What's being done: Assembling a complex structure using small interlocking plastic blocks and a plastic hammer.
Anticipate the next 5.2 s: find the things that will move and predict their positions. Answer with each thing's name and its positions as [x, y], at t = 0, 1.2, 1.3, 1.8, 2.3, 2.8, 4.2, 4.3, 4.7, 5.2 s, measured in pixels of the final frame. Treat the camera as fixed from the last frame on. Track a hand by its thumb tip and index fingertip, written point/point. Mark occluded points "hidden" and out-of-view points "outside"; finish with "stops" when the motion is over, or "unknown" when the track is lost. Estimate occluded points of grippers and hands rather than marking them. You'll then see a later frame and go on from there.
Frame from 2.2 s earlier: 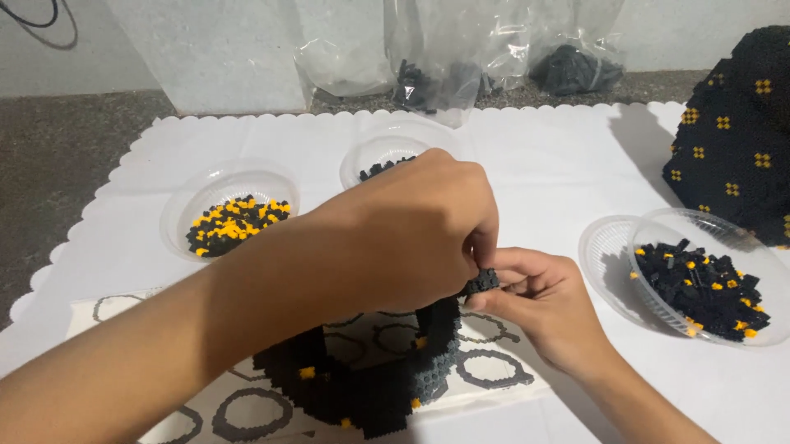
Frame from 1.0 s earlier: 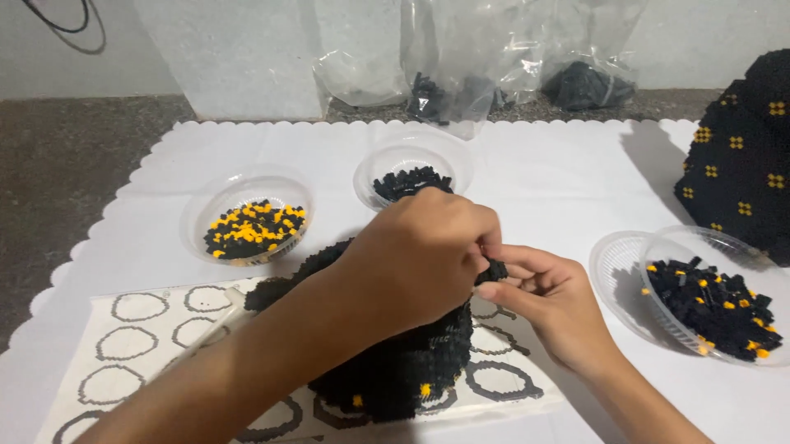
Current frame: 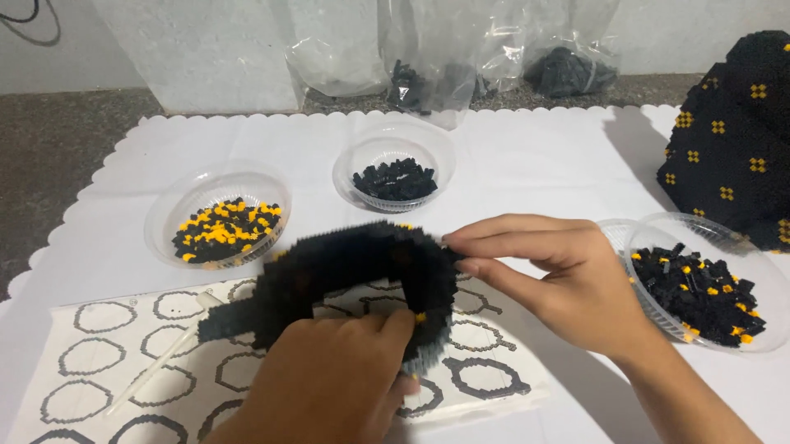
hollow black block structure with two side protrusions: [355, 302] [370, 295] [369, 295] [369, 294] [371, 297] [369, 299] [364, 289] [364, 288] [375, 283] [383, 311]
left hand: [406, 394]/[390, 347] [412, 337]/[416, 322] [410, 333]/[416, 323] [412, 341]/[417, 323] [413, 337]/[416, 326] [404, 338]/[414, 324] [404, 374]/[400, 331] [401, 379]/[398, 330] [431, 364]/[401, 321] [449, 364]/[414, 332]
right hand: [468, 268]/[454, 257] [494, 286]/[498, 259] [493, 289]/[496, 259] [489, 288]/[490, 267] [490, 290]/[477, 266] [490, 284]/[474, 268] [468, 303]/[454, 245] [473, 293]/[460, 249] [484, 278]/[478, 242] [488, 284]/[477, 254]

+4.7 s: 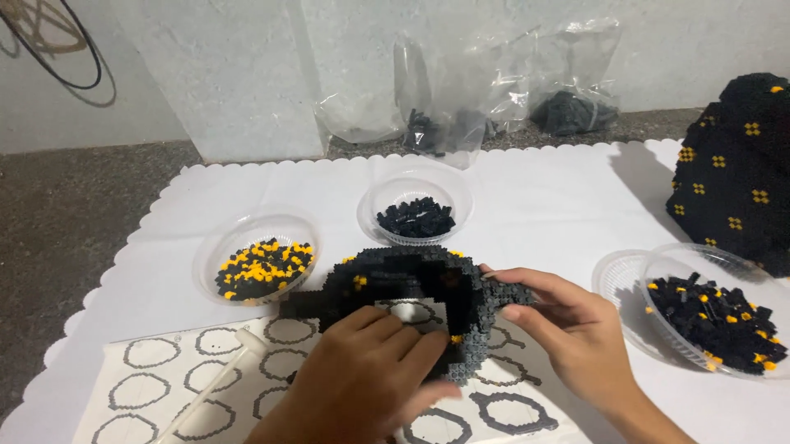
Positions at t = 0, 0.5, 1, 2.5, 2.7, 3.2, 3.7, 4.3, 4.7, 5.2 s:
hollow black block structure with two side protrusions: [405, 317] [413, 344] [417, 347] [427, 354] [428, 354] [427, 353] stops
small white plastic hammer: [211, 388] [211, 388] [211, 388] [458, 297] [453, 302] [452, 303] [455, 286] [467, 279] [470, 274] [463, 275]
left hand: [460, 395]/[431, 353] [478, 395]/[444, 363] [249, 392]/[221, 355] [434, 308]/[494, 273] [429, 317]/[457, 321] [427, 314]/[468, 317] [428, 302]/[479, 268] [452, 280]/[487, 285] [463, 270]/[486, 250] [446, 274]/[478, 247]
right hand: [506, 312]/[498, 278] [510, 317]/[498, 289] [514, 314]/[506, 269] [513, 315]/[509, 257] [513, 314]/[506, 256] [516, 317]/[506, 258] [515, 309]/[510, 272] [527, 293]/[512, 259] [532, 293]/[511, 256] [532, 305]/[507, 246]

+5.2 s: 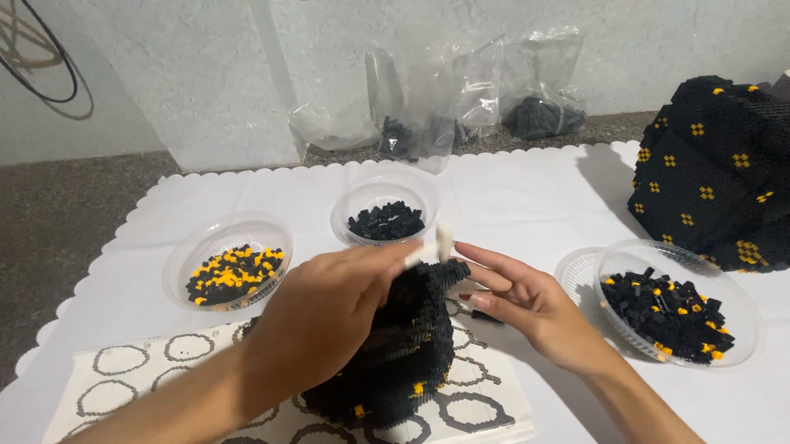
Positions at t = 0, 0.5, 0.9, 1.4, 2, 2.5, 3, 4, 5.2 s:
small white plastic hammer: [393, 271] [389, 273] [130, 346] [155, 374] [177, 398] stops
small long black block piece: [486, 317] [486, 317] [482, 316] [484, 273] [501, 262] [504, 255] [500, 279] [491, 296] [406, 247]
left hand: [386, 272]/[417, 246] [376, 279]/[410, 250] [130, 345]/[138, 314] [179, 340]/[188, 316] [341, 373]/[353, 349] [466, 257]/[462, 232] [485, 257]/[495, 265] [476, 308]/[483, 296] [394, 245]/[417, 238]
right hand: [476, 300]/[455, 245] [475, 303]/[454, 249] [483, 330]/[492, 319] [494, 280]/[480, 271] [508, 258]/[495, 256] [516, 274]/[510, 238] [518, 299]/[515, 254] [513, 301]/[501, 267] [491, 278]/[477, 264]

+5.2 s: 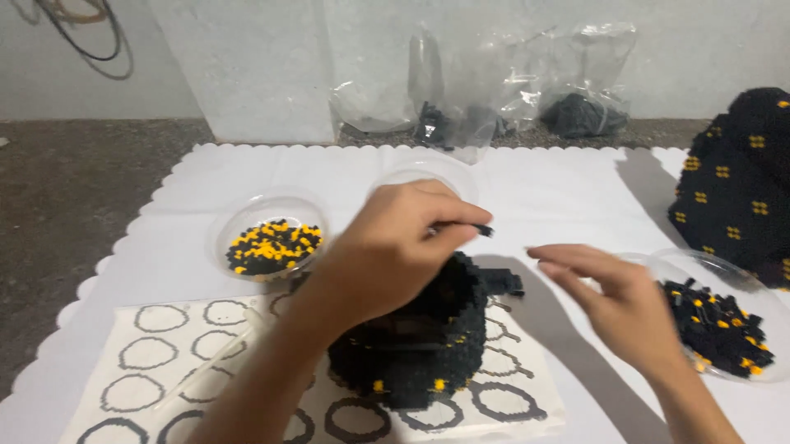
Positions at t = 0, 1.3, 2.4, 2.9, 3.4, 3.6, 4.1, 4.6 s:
small long black block piece: [480, 229] [529, 260] [516, 266] [518, 267] hidden hidden hidden hidden
left hand: [470, 225]/[489, 221] [514, 323]/[501, 276] [507, 252]/[515, 262] [508, 252]/[518, 263] [506, 258]/[526, 272] [492, 259]/[527, 274] [496, 267]/[535, 278] [231, 353]/[229, 322]
right hand: [544, 271]/[529, 256] [537, 273]/[530, 262] [532, 279]/[522, 270] [532, 282]/[523, 273] [541, 281]/[524, 277] [543, 283]/[525, 277] [533, 288]/[526, 264] [515, 302]/[511, 256]

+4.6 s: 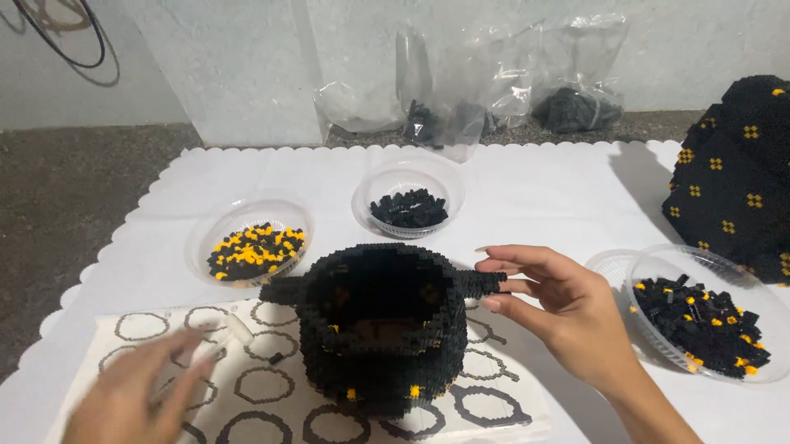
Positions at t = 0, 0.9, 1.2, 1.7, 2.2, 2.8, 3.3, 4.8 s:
small white plastic hammer: [197, 368] [447, 250] [441, 272] [444, 247] [439, 282] [437, 265] [438, 279] [431, 281]
left hand: [206, 362]/[206, 330] [392, 266]/[449, 235] [390, 292]/[452, 260] [392, 273]/[446, 234] [396, 299]/[435, 313] [385, 278]/[449, 256] [380, 299]/[448, 278] [400, 284]/[444, 286]
right hand: [491, 304]/[486, 256] [493, 301]/[498, 244] [491, 301]/[493, 240] [493, 300]/[496, 241] [491, 302]/[492, 246] [490, 301]/[490, 247] [504, 297]/[496, 247] [508, 289]/[503, 253]

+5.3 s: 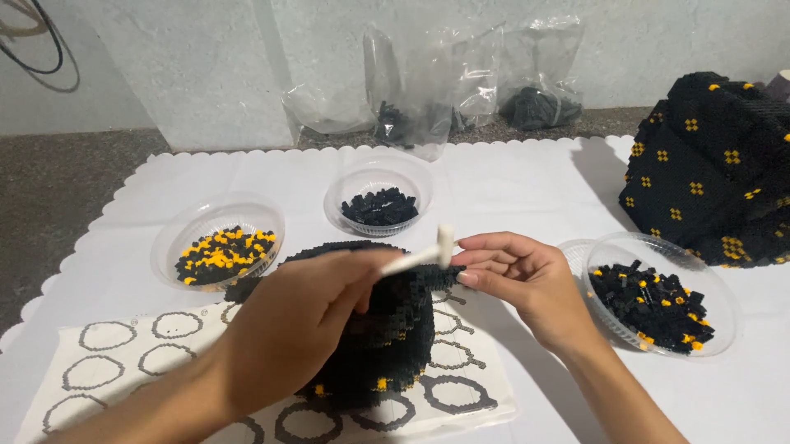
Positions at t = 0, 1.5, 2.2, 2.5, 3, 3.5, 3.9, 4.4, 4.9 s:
hollow black block structure with two side protrusions: [355, 324] [357, 312] [366, 304] [360, 297] [347, 318] [350, 331] [349, 320] [340, 293] [342, 288]
small white plastic hammer: [389, 269] [148, 394] stops
left hand: [359, 273]/[407, 265] [353, 354]/[311, 293] [351, 352]/[288, 258] [332, 346]/[281, 262] [129, 387]/[250, 286] [242, 354]/[286, 312] [258, 307]/[285, 287] [195, 288]/[279, 240] [276, 300]/[275, 245]
right hand: [465, 281]/[461, 249] [394, 361]/[417, 241] [415, 330]/[438, 227] [414, 330]/[433, 230] [408, 337]/[412, 249] [410, 364]/[418, 245] [468, 267]/[450, 244] [453, 271]/[433, 248] [454, 271]/[443, 243]

